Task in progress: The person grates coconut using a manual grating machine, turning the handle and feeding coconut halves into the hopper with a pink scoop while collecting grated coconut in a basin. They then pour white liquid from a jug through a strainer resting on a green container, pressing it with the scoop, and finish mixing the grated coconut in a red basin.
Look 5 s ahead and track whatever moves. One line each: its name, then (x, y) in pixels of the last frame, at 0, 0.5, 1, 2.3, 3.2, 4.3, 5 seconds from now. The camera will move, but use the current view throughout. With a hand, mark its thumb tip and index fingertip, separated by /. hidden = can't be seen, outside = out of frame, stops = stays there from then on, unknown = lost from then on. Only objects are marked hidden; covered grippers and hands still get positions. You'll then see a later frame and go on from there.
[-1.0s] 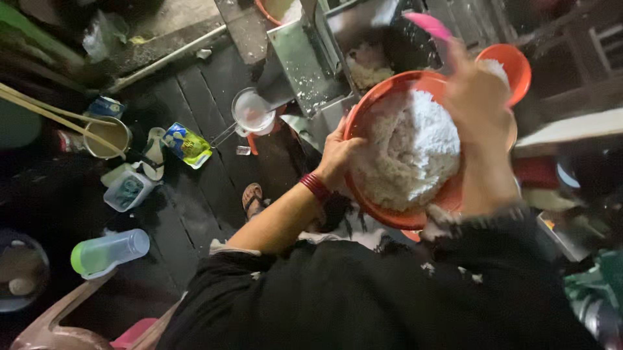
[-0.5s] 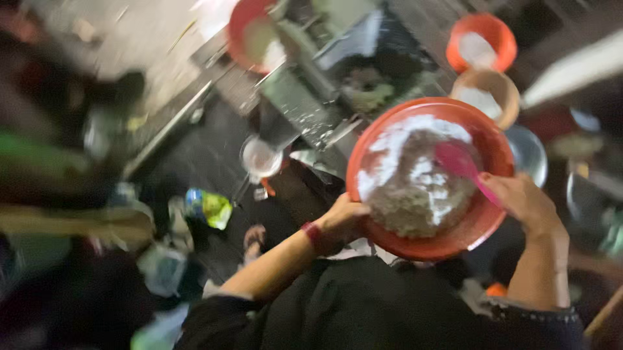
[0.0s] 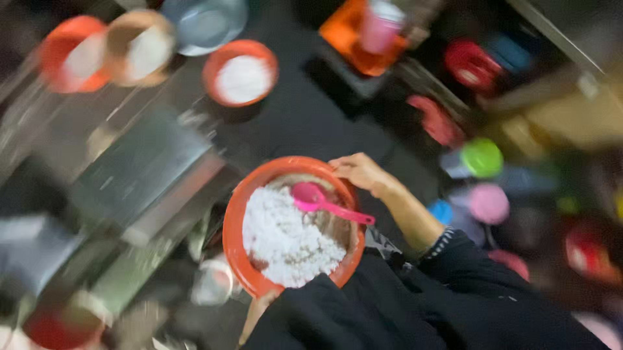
red basin of grated coconut: (294, 227) (371, 258) (507, 335) hidden hidden hidden hidden
light pink plastic basin: hidden outside outside outside (16, 322) (68, 293) (68, 293)
red basin of coconut pulp and liquid: (63, 329) (63, 329) (63, 329) (63, 329) (110, 330) outside outside
left hand: (276, 287)/(279, 289) (322, 279)/(323, 285) (463, 331)/(462, 333) outside outside outside outside
right hand: (336, 168)/(331, 163) outside outside outside (133, 295)/(138, 283) (166, 332)/(169, 329) outside

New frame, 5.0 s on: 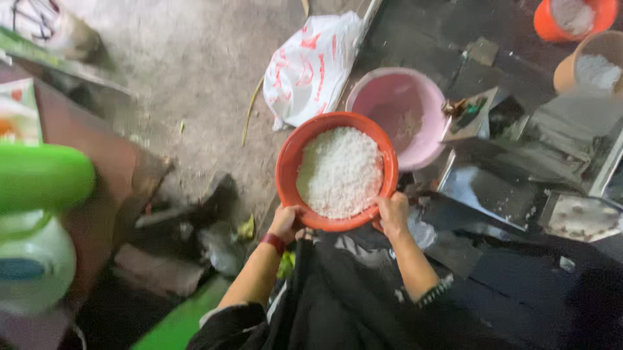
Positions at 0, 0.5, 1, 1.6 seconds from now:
red basin of coconut pulp and liquid: (337, 171) (364, 141) (376, 175) (368, 75)
left hand: (303, 208)/(303, 200) (290, 124)/(300, 131) (335, 102)/(324, 92) (286, 66)/(285, 65)
right hand: (374, 199)/(374, 204) (392, 188)/(394, 186) (398, 240)/(403, 239) (381, 147)/(383, 145)

